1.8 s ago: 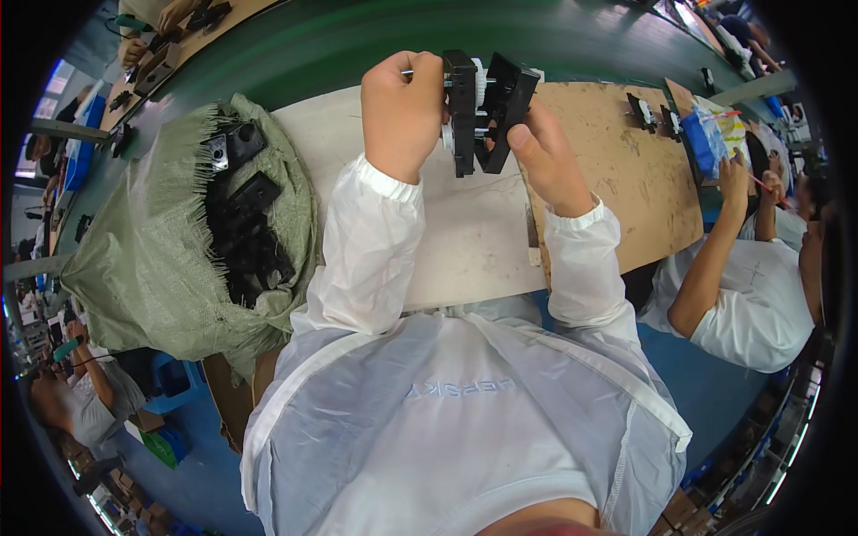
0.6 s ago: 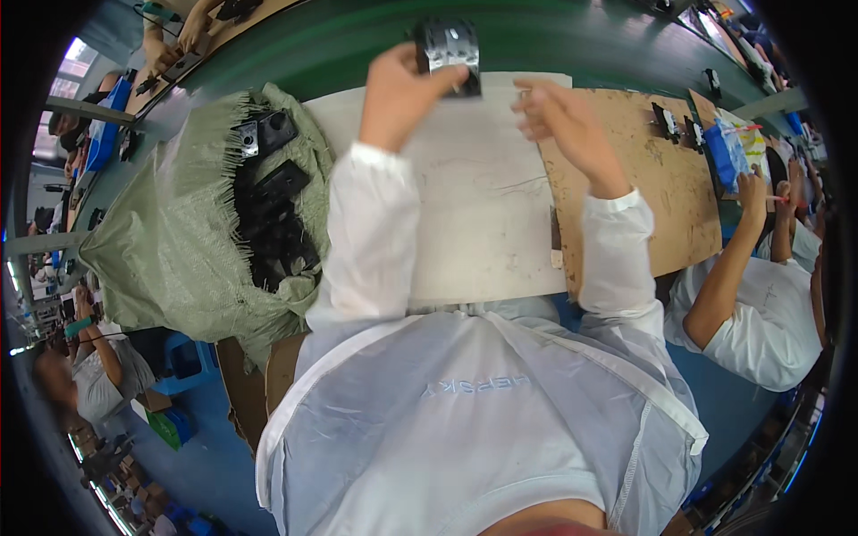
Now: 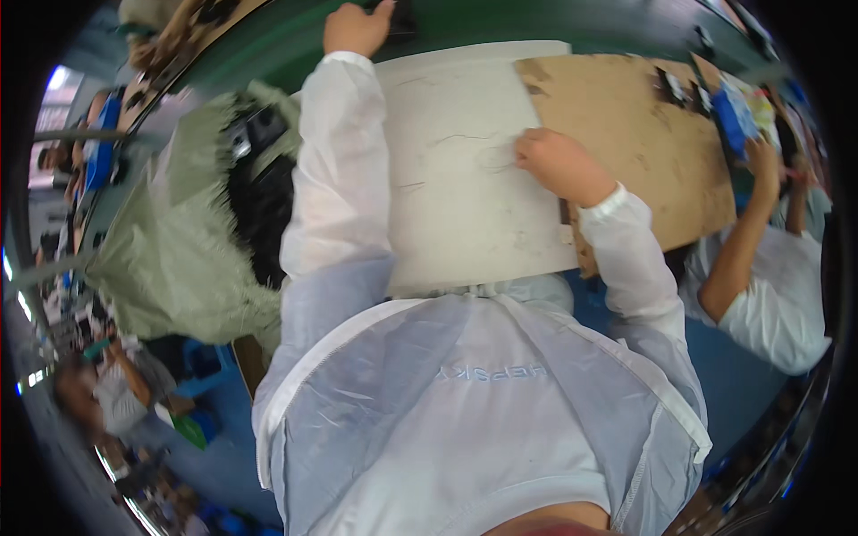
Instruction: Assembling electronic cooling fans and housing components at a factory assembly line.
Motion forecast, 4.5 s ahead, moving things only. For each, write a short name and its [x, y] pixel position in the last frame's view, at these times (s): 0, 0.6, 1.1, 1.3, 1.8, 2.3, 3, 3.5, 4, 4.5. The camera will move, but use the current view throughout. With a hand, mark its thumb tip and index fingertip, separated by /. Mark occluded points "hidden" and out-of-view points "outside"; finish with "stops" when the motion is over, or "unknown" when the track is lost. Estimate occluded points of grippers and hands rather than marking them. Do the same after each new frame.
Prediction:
black housing with white gears: hidden [632, 117] [632, 117] [632, 117] [632, 117] [636, 114] [640, 86] [574, 85] [584, 92] [579, 93]
black plastic cover: [272, 181] [286, 135] [650, 191] [660, 203] [676, 216] [675, 218] [676, 89] [623, 93] [606, 98] [594, 97]
left hand: [387, 21]/[362, 24] [286, 169]/[268, 162] [604, 162]/[605, 140] [596, 150]/[586, 140] [586, 122]/[568, 104] [624, 132]/[600, 99] [604, 107]/[577, 39] [525, 48]/[532, 50] [540, 52]/[534, 62] [553, 60]/[536, 73]
right hand: [527, 161]/[526, 154] [573, 186]/[572, 166] [674, 199]/[643, 164] [687, 215]/[653, 176] [702, 228]/[673, 192] [699, 227]/[673, 193] [666, 71]/[643, 39] [619, 73]/[600, 44] [604, 76]/[589, 51] [604, 75]/[582, 50]

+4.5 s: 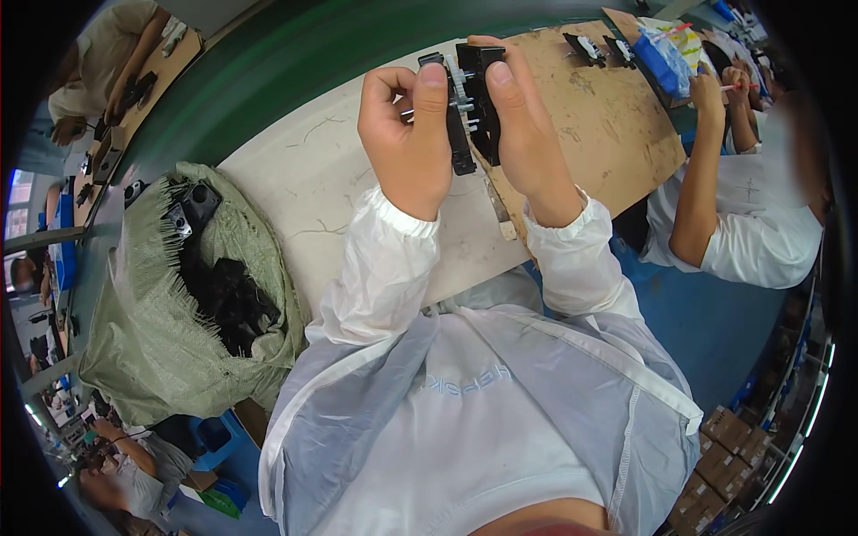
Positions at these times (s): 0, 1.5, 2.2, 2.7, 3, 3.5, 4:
black housing with white gears: [449, 114] [318, 124] [341, 26] stops
black plastic cover: [480, 103] [328, 121] [340, 20] stops
black housing with white gears: [585, 50] [585, 50] [585, 50] [585, 50] [588, 42] [618, 63] [553, 57]
black plastic cover: hidden hidden [234, 209] [654, 173] [663, 197] [671, 101] [654, 65]
left hand: [436, 72]/[426, 90] [345, 129]/[314, 104] [262, 226]/[223, 213] [553, 54]/[544, 56] [561, 43]/[554, 41] outside/[488, 6] [384, 8]/[400, 18]
right hand: [498, 68]/[472, 47] [358, 45]/[335, 45] [365, 100]/[354, 75] [688, 186]/[658, 139] [697, 211]/[669, 157] [613, 77]/[570, 38] [508, 25]/outside

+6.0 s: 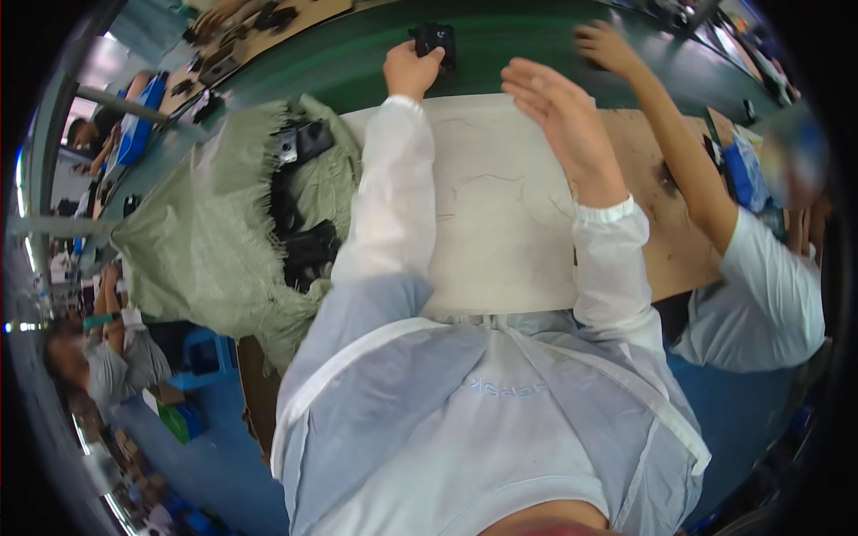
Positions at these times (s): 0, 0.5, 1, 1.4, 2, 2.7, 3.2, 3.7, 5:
black housing with white gears: [428, 47] [401, 69] [401, 69] [401, 69] [401, 69] [401, 69] [401, 69] [401, 69] hidden
black plastic cover: [438, 44] [401, 64] [401, 64] [401, 64] [401, 64] [401, 64] [401, 64] [401, 64] hidden
black housing with white gears: [668, 176] [668, 176] [668, 176] [668, 176] [668, 176] [623, 149] [592, 136] [596, 144] [485, 58]
black plastic cover: [312, 138] [305, 141] [433, 99] [625, 168] [657, 222] [674, 185] [644, 155] [636, 157] [495, 56]
left hand: [439, 55]/[426, 51] [281, 159]/[273, 145] [443, 119]/[398, 97] [577, 103]/[565, 118] [647, 187]/[633, 178] [600, 94]/[601, 114] [559, 77]/[570, 95] [565, 82]/[572, 105] [491, 43]/[470, 45]
right hand: [534, 79]/[513, 66] [560, 155]/[538, 141] [522, 174]/[529, 120] [630, 183]/[591, 144] [667, 245]/[632, 195] [672, 192]/[666, 156] [627, 160]/[626, 118] [626, 161]/[624, 120] [592, 249]/[594, 242]

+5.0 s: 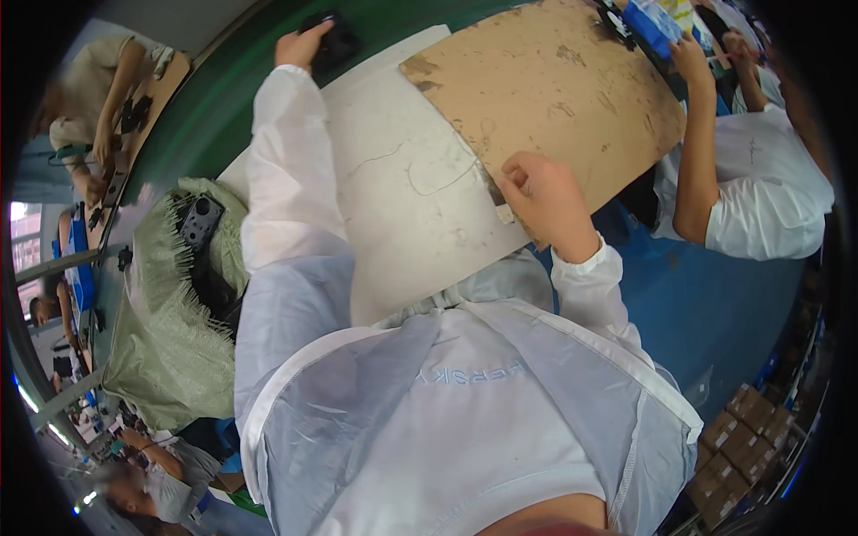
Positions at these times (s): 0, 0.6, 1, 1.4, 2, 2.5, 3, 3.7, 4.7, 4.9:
black housing with white gears: [326, 43] [279, 85] [279, 85] [279, 85] [279, 85] [279, 85] hidden hidden hidden hidden
black plastic cover: [334, 36] [277, 80] [277, 80] [277, 80] [277, 80] [277, 80] hidden hidden hidden hidden
shiny pointed metal blade: hidden [529, 177] [492, 181] [466, 174] [466, 174] [455, 200] [454, 229] stops
dark blade with taped end: [496, 194] [472, 203] [458, 208] [437, 228] [447, 227] [511, 182] [467, 222] [456, 213] [456, 217] [461, 219]
left hand: [329, 24]/[313, 36] [502, 216]/[495, 197] [478, 246]/[469, 228] [457, 252]/[450, 245] [429, 254]/[426, 241] [480, 249]/[484, 218] [460, 274]/[463, 263] stops
right hand: [512, 184]/[512, 175] [550, 195]/[549, 191] [517, 200]/[515, 192] [477, 219]/[479, 211] [470, 235]/[478, 234] [526, 189]/[519, 178] [480, 220]/[472, 217] [470, 221]/[469, 218] [470, 222]/[469, 219] [468, 217]/[465, 214]

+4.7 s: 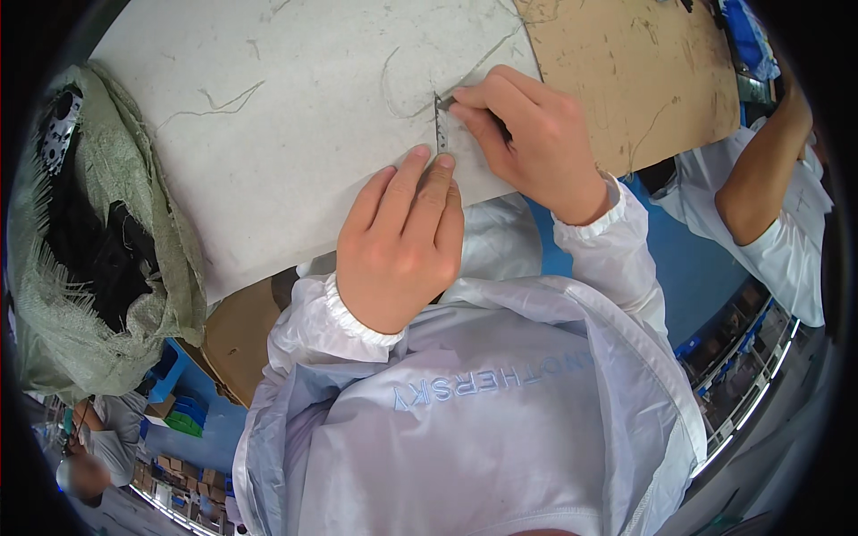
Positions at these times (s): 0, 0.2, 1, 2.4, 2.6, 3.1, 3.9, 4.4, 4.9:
right hand: [470, 116]/[472, 113] [469, 108]/[469, 102] [479, 114]/[468, 105] [472, 100]/[464, 96] [472, 101]/[465, 98] [471, 98]/[462, 92] [475, 93]/[465, 87] [474, 93]/[460, 89] [472, 97]/[459, 93]

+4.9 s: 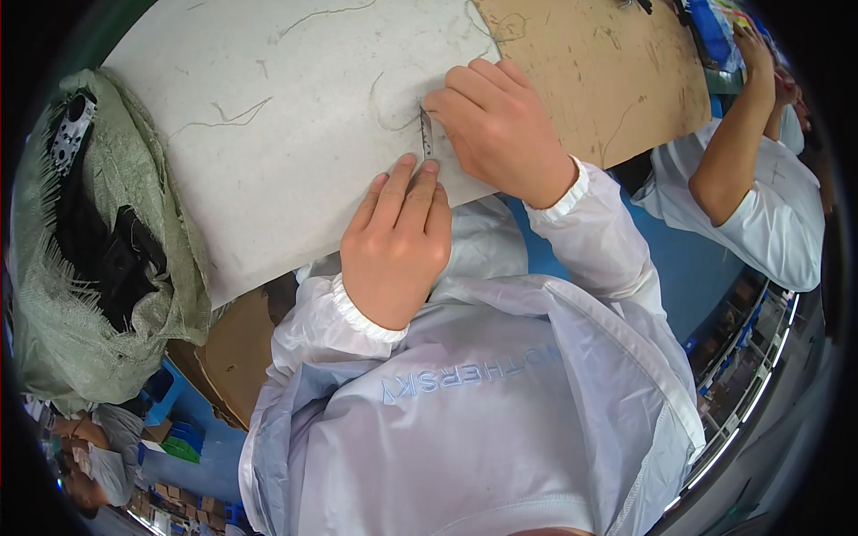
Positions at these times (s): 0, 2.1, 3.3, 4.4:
shiny pointed metal blade: [426, 135] hidden [415, 107] hidden
dark blade with taped end: [429, 111] [445, 118] [440, 117] [521, 87]
right hand: [453, 113]/[441, 110] [455, 119]/[450, 115] [451, 132]/[455, 133] [635, 82]/[631, 69]

